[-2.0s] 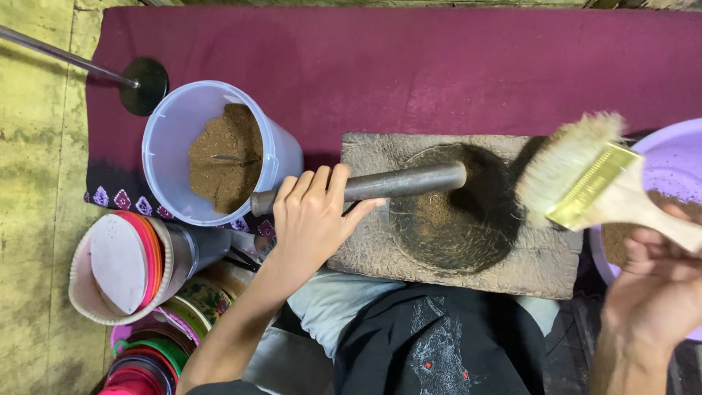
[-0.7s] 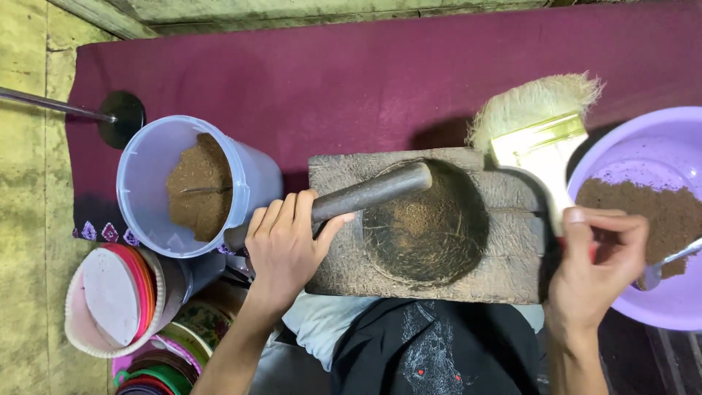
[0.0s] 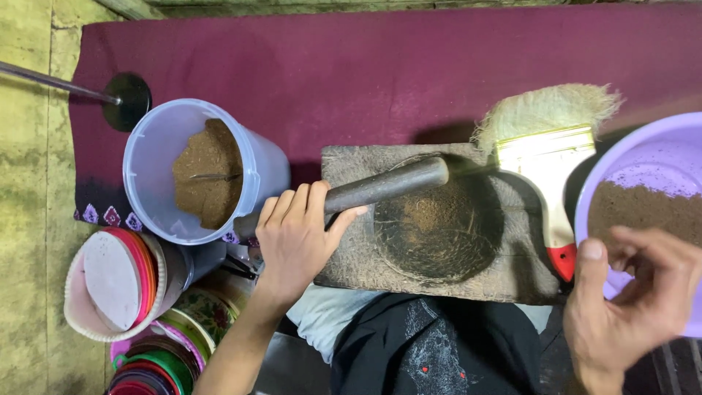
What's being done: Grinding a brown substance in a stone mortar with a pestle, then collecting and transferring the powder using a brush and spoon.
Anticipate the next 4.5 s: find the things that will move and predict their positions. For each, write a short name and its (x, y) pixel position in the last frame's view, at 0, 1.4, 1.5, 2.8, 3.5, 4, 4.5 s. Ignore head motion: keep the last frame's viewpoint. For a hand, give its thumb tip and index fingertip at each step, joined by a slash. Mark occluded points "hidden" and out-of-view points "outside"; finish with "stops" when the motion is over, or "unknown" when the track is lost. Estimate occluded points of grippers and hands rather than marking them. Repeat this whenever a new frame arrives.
wide paintbrush with red-tipped handle: (547, 170) (547, 170) (547, 170) (547, 170) (547, 170) (547, 171) (592, 226)
right hand: (588, 235)/(605, 235) (426, 215)/(436, 203) (425, 215)/(435, 202) (449, 324)/(455, 326) (467, 339)/(478, 352) (539, 243)/(576, 219) (670, 295)/(701, 268)

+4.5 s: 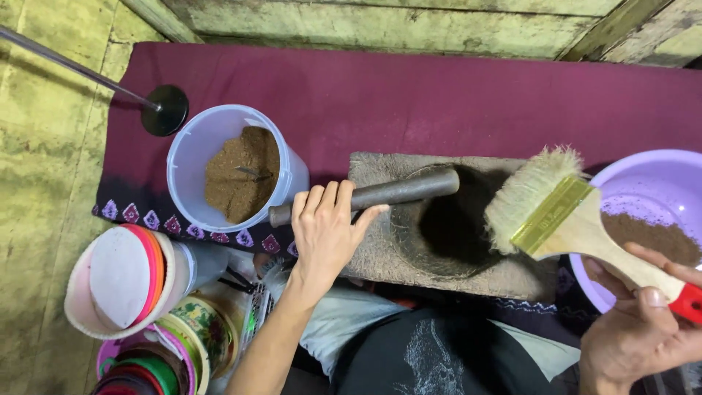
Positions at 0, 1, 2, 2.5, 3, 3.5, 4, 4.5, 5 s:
dark cylindrical pestle: (365, 196) (364, 182) (367, 179) (365, 184) (367, 180) stops
wide paintbrush with red-tipped handle: (581, 228) (463, 213) (521, 237) (557, 209) (449, 256) (471, 235) (446, 231) (469, 212) (461, 215)
left hand: (390, 206)/(347, 197) (370, 194)/(344, 191) (373, 194)/(347, 188) (372, 193)/(347, 188) stops
right hand: (648, 283)/(671, 262) (480, 269)/(481, 253) (544, 316)/(543, 308) (546, 278)/(558, 276) (450, 302)/(459, 293) (490, 243)/(494, 242) (472, 222)/(483, 220) (493, 203)/(502, 204) (473, 225)/(484, 215)

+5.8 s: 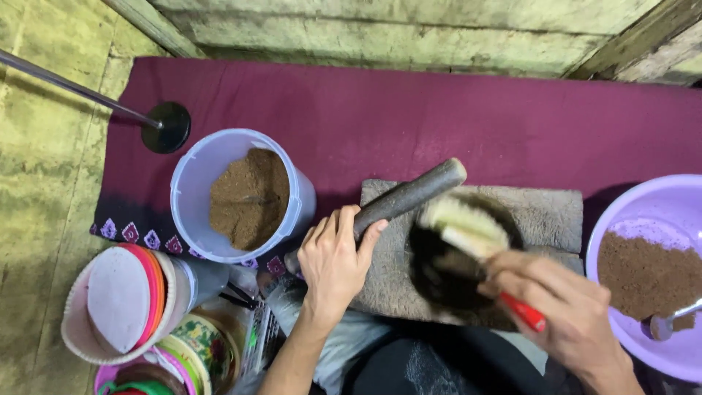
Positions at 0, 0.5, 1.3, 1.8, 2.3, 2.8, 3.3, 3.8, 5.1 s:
wide paintbrush with red-tipped handle: (477, 247) (468, 265) (489, 264) (462, 259) (456, 273) (472, 254) (474, 249) (473, 286) (480, 259)
right hand: (478, 297)/(482, 282) (484, 300)/(486, 293) (511, 264)/(511, 266) (482, 246)/(492, 251) (463, 313)/(460, 298) (485, 304)/(474, 289) (505, 312)/(493, 299) (493, 333)/(481, 317) (500, 237)/(502, 225)

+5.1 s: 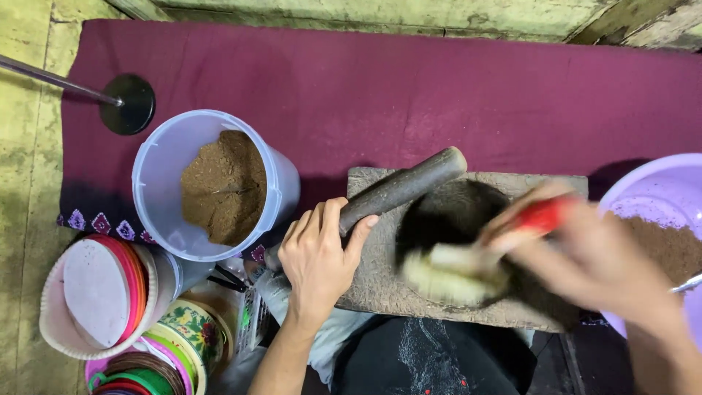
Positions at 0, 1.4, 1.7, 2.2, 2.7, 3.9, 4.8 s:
wide paintbrush with red-tipped handle: (477, 257) (451, 279) (459, 256) (487, 247) (464, 243) (476, 230) (452, 255)
right hand: (500, 233)/(502, 219) (486, 280)/(508, 267) (478, 276)/(490, 264) (512, 233)/(536, 240) (485, 224)/(508, 237) (505, 232)/(517, 201) (472, 256)/(479, 234)

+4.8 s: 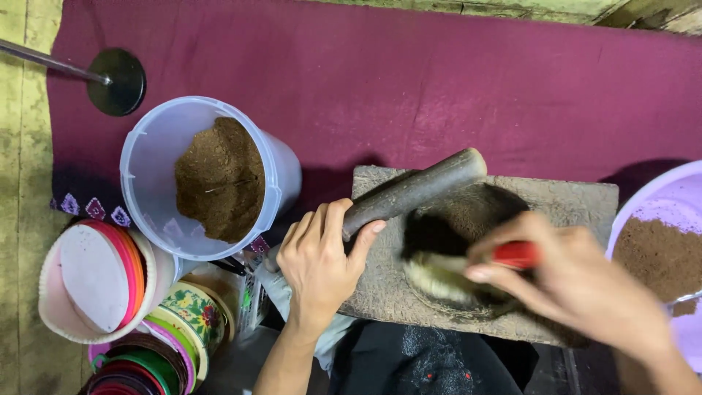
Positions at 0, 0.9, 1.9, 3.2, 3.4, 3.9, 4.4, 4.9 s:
dark cylindrical pestle: (381, 204) (377, 205) (375, 210) (374, 207) (374, 207) (373, 209) (365, 211) (366, 214)
wide paintbrush with red-tipped handle: (463, 269) (478, 275) (483, 270) (486, 314) (625, 286) (554, 319) (577, 320) (586, 331)
right hand: (486, 273)/(494, 248) (470, 329)/(488, 312) (474, 314)/(493, 303) (485, 374)/(514, 365) (588, 344)/(620, 360) (521, 355)/(551, 358) (571, 354)/(605, 347) (551, 358)/(590, 348)

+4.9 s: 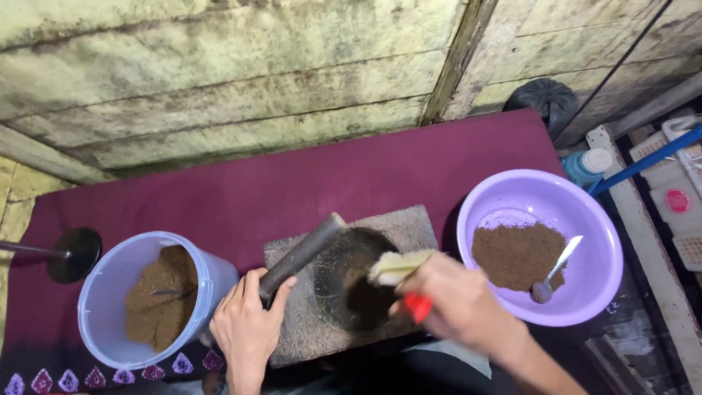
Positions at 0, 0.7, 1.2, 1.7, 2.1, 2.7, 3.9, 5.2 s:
dark cylindrical pestle: (279, 273) (277, 279) (300, 278) (289, 278) stops
wide paintbrush with red-tipped handle: (400, 278) (391, 303) (392, 302) (392, 282) (390, 292) (365, 266) (346, 301) (358, 308)
left hand: (292, 280)/(266, 277) (295, 285)/(268, 275) (318, 284)/(291, 270) (300, 284)/(278, 274) (302, 276)/(276, 269) stops
right hand: (393, 306)/(405, 286) (408, 317)/(417, 305) (401, 324)/(412, 309) (386, 320)/(387, 312) (372, 333)/(389, 322) (378, 295)/(374, 289) (362, 310)/(370, 307) (373, 311)/(379, 307)

